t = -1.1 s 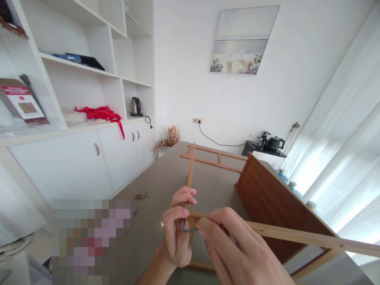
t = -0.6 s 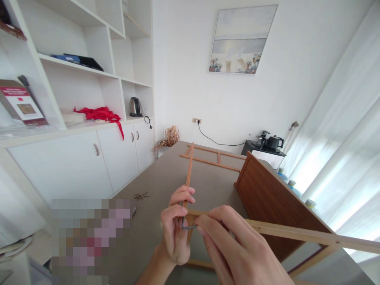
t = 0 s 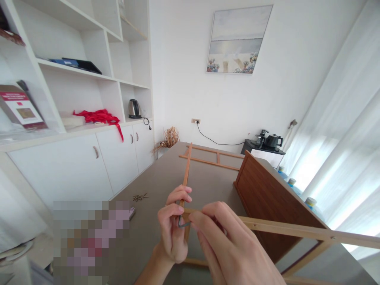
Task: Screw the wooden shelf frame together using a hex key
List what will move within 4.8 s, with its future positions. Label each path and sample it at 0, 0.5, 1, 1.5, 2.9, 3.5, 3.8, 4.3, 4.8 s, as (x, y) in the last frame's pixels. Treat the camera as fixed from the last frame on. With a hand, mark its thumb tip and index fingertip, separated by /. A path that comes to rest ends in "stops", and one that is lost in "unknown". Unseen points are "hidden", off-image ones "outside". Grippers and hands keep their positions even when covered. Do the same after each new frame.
silver L-shaped hex key: (184, 226) (185, 223) (188, 226) (187, 227) (182, 226) (176, 223) (174, 223) (177, 226) (183, 227)
left hand: (183, 219)/(181, 215) (182, 219)/(182, 215) (181, 219)/(182, 215) (180, 221)/(182, 214) (181, 221)/(182, 216) (183, 221)/(182, 214) (178, 226)/(182, 215) stops
right hand: (202, 230)/(193, 237) (204, 222)/(195, 231) (209, 227)/(207, 240) (208, 234)/(199, 241) (202, 230)/(196, 243) (200, 225)/(187, 242) (200, 220)/(182, 231) (193, 226)/(183, 226) (199, 236)/(188, 226)

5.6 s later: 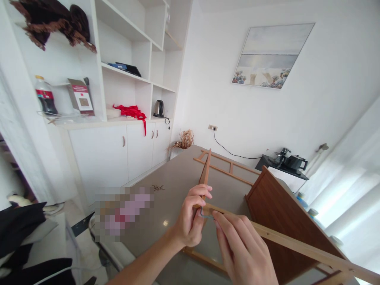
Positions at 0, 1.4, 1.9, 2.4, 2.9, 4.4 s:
silver L-shaped hex key: (205, 215) hidden hidden (181, 249) (184, 243) hidden
small metal screw: hidden hidden hidden (171, 220) (176, 228) hidden
left hand: (200, 213)/(205, 207) (168, 185)/(167, 184) (176, 166)/(177, 166) (172, 216)/(173, 216) (176, 221)/(177, 224) (192, 272)/outside

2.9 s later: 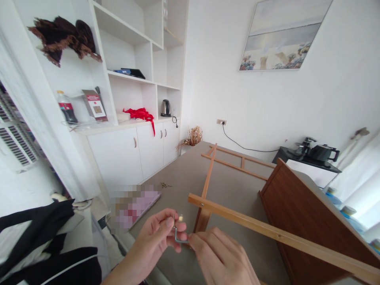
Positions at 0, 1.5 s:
left hand: (175, 219)/(177, 222) (196, 271)/outside
right hand: (201, 246)/(189, 243) outside/(190, 271)

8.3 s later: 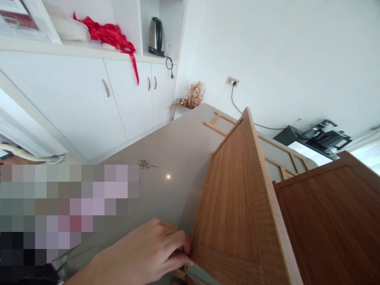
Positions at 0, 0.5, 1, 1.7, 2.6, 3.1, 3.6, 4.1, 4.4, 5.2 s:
left hand: (189, 263)/(184, 260) (177, 270)/(182, 275) (179, 278)/(191, 277) outside/(190, 284) (170, 282)/(179, 284) (173, 283)/outside (169, 283)/outside (173, 284)/outside (176, 284)/outside outside

